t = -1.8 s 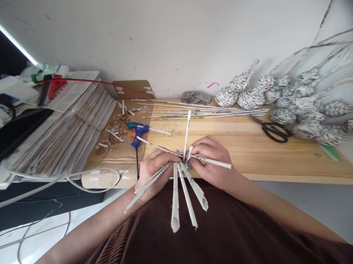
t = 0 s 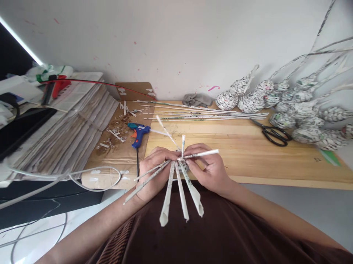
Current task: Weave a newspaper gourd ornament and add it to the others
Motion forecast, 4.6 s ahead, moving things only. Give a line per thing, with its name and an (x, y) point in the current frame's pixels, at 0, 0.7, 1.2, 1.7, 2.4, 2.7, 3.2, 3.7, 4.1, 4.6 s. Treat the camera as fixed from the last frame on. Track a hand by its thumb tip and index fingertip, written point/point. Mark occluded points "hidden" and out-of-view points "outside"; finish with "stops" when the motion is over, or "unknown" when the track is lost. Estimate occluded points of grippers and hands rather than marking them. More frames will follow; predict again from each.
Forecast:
left hand: (178, 163)/(180, 162) (177, 158)/(170, 155) (177, 164)/(179, 163) (177, 165)/(180, 166) (178, 164)/(177, 164) (176, 165)/(176, 165) (175, 165)/(173, 165) (176, 163)/(179, 163) (174, 162)/(177, 160) (175, 161)/(179, 163)
right hand: (188, 160)/(185, 157) (190, 166)/(186, 167) (190, 164)/(191, 166) (190, 157)/(197, 157) (184, 160)/(177, 155) (181, 159)/(179, 159) (179, 159)/(176, 156) (184, 156)/(179, 157) (183, 156)/(177, 156) (179, 153)/(180, 154)

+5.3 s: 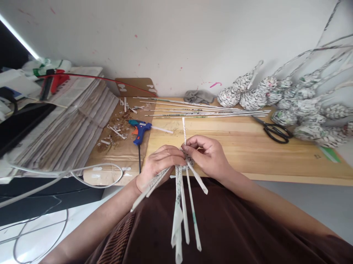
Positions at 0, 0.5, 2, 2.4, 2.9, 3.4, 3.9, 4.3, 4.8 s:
left hand: (180, 163)/(189, 164) (180, 161)/(186, 163) (178, 152)/(175, 155) (177, 156)/(177, 157) (180, 158)/(182, 154) (181, 153)/(181, 152) (184, 152)/(183, 148) (185, 150)/(184, 150) (189, 155)/(186, 150)
right hand: (183, 147)/(184, 149) (183, 148)/(184, 150) (188, 153)/(187, 154) (190, 157)/(187, 158) (190, 158)/(187, 159) (194, 159)/(190, 158) (194, 154)/(189, 157) (194, 149)/(190, 152) (194, 150)/(193, 152)

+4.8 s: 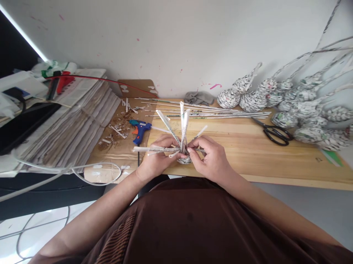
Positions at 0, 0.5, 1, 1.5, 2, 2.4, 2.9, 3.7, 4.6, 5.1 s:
unfinished woven newspaper gourd with protruding paper tubes: (184, 155) (185, 155) (188, 155) (186, 157) (185, 156) (186, 156) (185, 156) (186, 158) (176, 154) (173, 155)
black scissors: (273, 133) (273, 133) (273, 133) (273, 133) (273, 133) (273, 133) (273, 133) (273, 133) (269, 130) (264, 136)
left hand: (187, 155)/(183, 150) (187, 154)/(182, 151) (186, 150)/(184, 146) (187, 154)/(186, 145) (186, 152)/(185, 145) (187, 155)/(186, 147) (189, 156)/(187, 150) (189, 153)/(184, 150) (175, 151)/(171, 148) (174, 150)/(171, 146)
right hand: (192, 150)/(190, 152) (191, 149)/(192, 153) (192, 149)/(188, 150) (192, 151)/(189, 153) (189, 149)/(190, 151) (190, 146)/(188, 146) (182, 155)/(185, 150) (189, 147)/(188, 147) (272, 132)/(272, 130) (261, 137)/(265, 136)

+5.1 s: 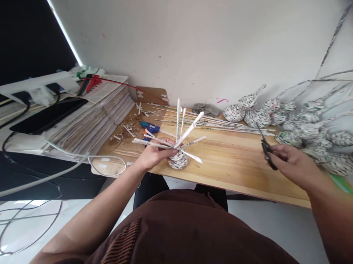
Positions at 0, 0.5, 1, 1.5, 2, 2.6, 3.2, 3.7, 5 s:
black scissors: (267, 150) (202, 179) (200, 172) (205, 173) (250, 153) (258, 145) (262, 154) stops
left hand: (180, 152)/(177, 149) (180, 154)/(180, 149) (181, 154)/(181, 148) (179, 155)/(181, 148) (180, 155)/(181, 148) (181, 155)/(182, 148) (183, 162)/(181, 150) (182, 161)/(180, 150) (186, 165)/(182, 151)
right hand: (264, 152)/(269, 151) (193, 186)/(208, 188) (193, 176)/(210, 181) (197, 175)/(203, 183) (243, 154)/(255, 164) (249, 141)/(245, 140) (198, 132)/(188, 124) (206, 131)/(208, 128) (194, 153)/(189, 155)

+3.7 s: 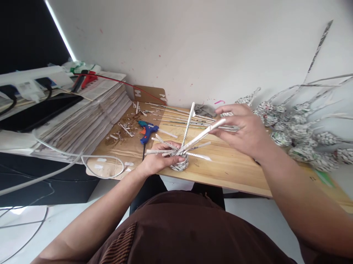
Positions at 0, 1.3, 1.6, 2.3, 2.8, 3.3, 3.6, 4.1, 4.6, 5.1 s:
unfinished woven newspaper gourd with protruding paper tubes: (179, 159) (182, 161) (181, 161) (184, 162) (184, 163) (183, 162) (183, 163) (182, 163) (183, 160) (187, 166)
left hand: (183, 160)/(180, 149) (187, 164)/(182, 150) (187, 161)/(183, 149) (189, 166)/(184, 155) (188, 165)/(183, 155) (188, 163)/(182, 153) (188, 164)/(183, 153) (183, 154)/(186, 155) (187, 153)/(188, 151) (188, 159)/(191, 157)
right hand: (208, 130)/(210, 127) (195, 152)/(191, 153) (191, 163)/(186, 162) (197, 159)/(193, 157) (208, 151)/(200, 150) (207, 156)/(196, 149) (195, 158)/(190, 156) (190, 156)/(186, 157) (197, 164)/(188, 162) (201, 153)/(193, 149)

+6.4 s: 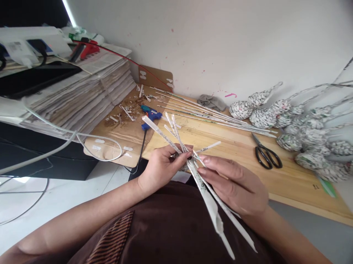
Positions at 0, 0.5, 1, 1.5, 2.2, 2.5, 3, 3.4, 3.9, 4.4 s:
left hand: (192, 154)/(192, 149) (192, 153)/(194, 149) (193, 157)/(198, 152) (192, 154)/(195, 149) (192, 155)/(194, 151) (192, 156)/(196, 150) (194, 157)/(198, 152) (193, 159)/(198, 155) (192, 157)/(198, 151) (191, 156)/(195, 150)
right hand: (205, 180)/(201, 174) (227, 155)/(211, 144) (201, 146)/(199, 154) (201, 152)/(197, 137) (200, 174)/(194, 171) (204, 170)/(199, 170) (205, 153)/(201, 150) (200, 159)/(194, 158) (196, 166)/(194, 155) (196, 167)/(189, 165)

